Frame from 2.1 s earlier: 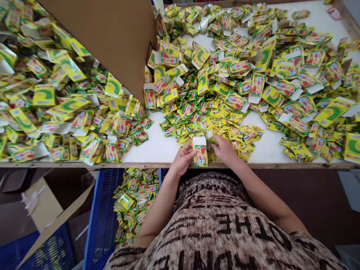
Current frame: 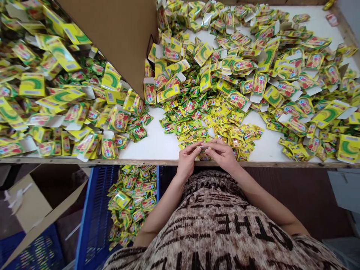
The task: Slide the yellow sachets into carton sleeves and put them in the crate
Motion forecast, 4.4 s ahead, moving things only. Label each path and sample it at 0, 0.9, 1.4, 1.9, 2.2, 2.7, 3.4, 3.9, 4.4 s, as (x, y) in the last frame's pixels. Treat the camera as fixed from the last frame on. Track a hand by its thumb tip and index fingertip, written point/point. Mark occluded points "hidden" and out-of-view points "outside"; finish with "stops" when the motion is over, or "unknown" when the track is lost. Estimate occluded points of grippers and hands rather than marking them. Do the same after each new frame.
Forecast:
yellow carton sleeve: (204, 152) (205, 154) (142, 161) hidden hidden hidden hidden hidden hidden
yellow carton sleeve: (168, 93) (168, 93) (168, 93) (168, 93) (168, 93) (168, 93) (172, 86) (199, 140) (218, 148)
bunch of yellow-green sachets: hidden hidden hidden (204, 153) (208, 147) (208, 146) (214, 150) (229, 141) (240, 135)
left hand: (202, 148)/(202, 143) (204, 157)/(206, 152) (137, 159)/(130, 156) (148, 165)/(147, 162) (205, 152)/(208, 146) (216, 154)/(209, 141) (166, 87)/(167, 91) (201, 136)/(193, 134) (224, 151)/(223, 141)
right hand: (207, 149)/(202, 145) (212, 156)/(206, 153) (210, 144)/(209, 136) (201, 150)/(206, 149) (209, 148)/(211, 149) (214, 143)/(214, 147) (215, 152)/(213, 148) (224, 142)/(227, 140) (237, 135)/(238, 132)

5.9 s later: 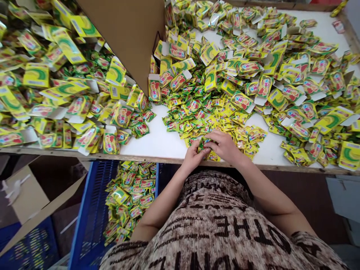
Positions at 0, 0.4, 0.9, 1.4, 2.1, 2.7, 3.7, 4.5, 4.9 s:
bunch of yellow-green sachets: hidden hidden hidden hidden hidden hidden (221, 148) (216, 154) (216, 155)
left hand: (210, 149)/(208, 146) (204, 146)/(205, 143) (203, 148)/(208, 143) (202, 145)/(203, 139) (202, 147)/(203, 142) (201, 153)/(203, 147) (169, 153)/(169, 149) (201, 135)/(203, 134) (169, 93)/(165, 81)
right hand: (206, 142)/(203, 141) (203, 142)/(202, 143) (208, 150)/(206, 148) (205, 146)/(204, 143) (204, 144)/(205, 145) (207, 152)/(203, 149) (218, 148)/(215, 145) (219, 157)/(215, 153) (222, 159)/(213, 151)

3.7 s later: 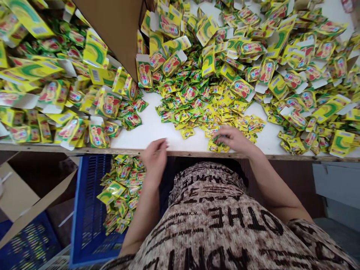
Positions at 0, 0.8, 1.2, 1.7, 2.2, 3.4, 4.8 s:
yellow carton sleeve: (172, 65) (172, 65) (172, 65) (175, 58) (215, 130) (211, 142) (210, 142)
bunch of yellow-green sachets: (220, 139) (213, 145) (214, 146) (217, 149) (225, 125) hidden hidden
left hand: (164, 145)/(164, 141) (199, 125)/(200, 125) (161, 77)/(156, 62) (177, 71)/(166, 56) (213, 138)/(211, 123) (209, 138)/(213, 135) (211, 143)/(213, 135)
right hand: (216, 138)/(213, 136) (216, 147)/(213, 144) (220, 150)/(211, 142) (219, 152)/(214, 151) (223, 125)/(222, 120) (212, 138)/(209, 135) (215, 134)/(213, 136)

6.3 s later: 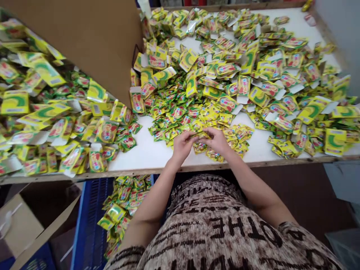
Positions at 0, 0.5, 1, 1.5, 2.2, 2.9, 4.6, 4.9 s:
yellow carton sleeve: (228, 103) (236, 89) (210, 140) (199, 154) (201, 155) (199, 154) hidden hidden
bunch of yellow-green sachets: (200, 137) (241, 149) (222, 133) (201, 143) hidden hidden hidden hidden
bunch of yellow-green sachets: hidden hidden hidden hidden hidden hidden (194, 119) (187, 126)
left hand: (199, 138)/(199, 136) (230, 107)/(237, 102) (211, 147)/(206, 137) (207, 153)/(203, 146) (207, 156)/(206, 149) (201, 152)/(203, 144) unknown
right hand: (199, 139)/(202, 132) (237, 148)/(237, 146) (219, 132)/(220, 128) (205, 142)/(202, 142) (201, 155)/(200, 153) (203, 149)/(201, 148) (191, 128)/(193, 121) (188, 131)/(184, 126)

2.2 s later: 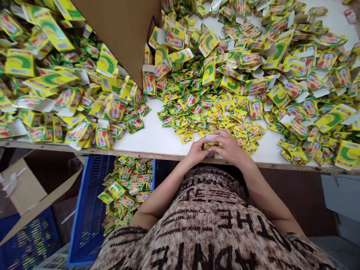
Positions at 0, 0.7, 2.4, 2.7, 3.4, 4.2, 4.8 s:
yellow carton sleeve: (209, 71) (209, 71) (209, 71) (209, 71) (210, 70) (209, 142) (203, 143)
bunch of yellow-green sachets: hidden hidden (205, 110) (196, 116) (227, 126) (213, 133) hidden
right hand: (208, 147)/(208, 146) (213, 142)/(210, 141) (201, 119)/(204, 112) (196, 122)/(193, 116) (220, 128)/(223, 123) (210, 137)/(208, 131) (202, 144)/(203, 145)

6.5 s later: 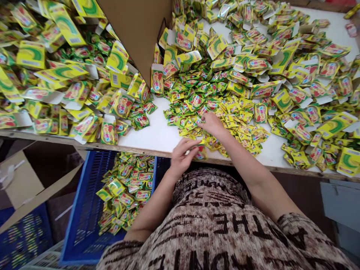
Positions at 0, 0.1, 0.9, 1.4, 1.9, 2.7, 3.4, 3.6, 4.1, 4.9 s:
yellow carton sleeve: (199, 150) (185, 159) hidden hidden hidden hidden hidden hidden hidden hidden
yellow carton sleeve: (238, 76) (238, 76) (238, 76) (238, 76) (247, 78) (216, 128) (211, 148) (214, 148) (213, 146) (211, 147)
bunch of yellow-green sachets: (201, 120) (199, 120) (207, 125) (209, 127) (216, 126) (233, 127) hidden hidden hidden hidden
left hand: (197, 151)/(200, 143) (179, 155)/(180, 148) (192, 125)/(194, 120) (209, 129)/(206, 123) (240, 88)/(246, 81) (220, 132)/(212, 126) (219, 151)/(215, 142) (212, 144)/(216, 142) (210, 140)/(209, 135) (213, 151)/(219, 145)
right hand: (198, 124)/(201, 122) (197, 124)/(199, 122) (208, 125)/(212, 126) (208, 128)/(214, 131) (213, 126)/(215, 126) (229, 124)/(232, 130) (217, 142)/(214, 143) (222, 141)/(217, 140) (214, 140)/(213, 139) (214, 116)/(220, 112)

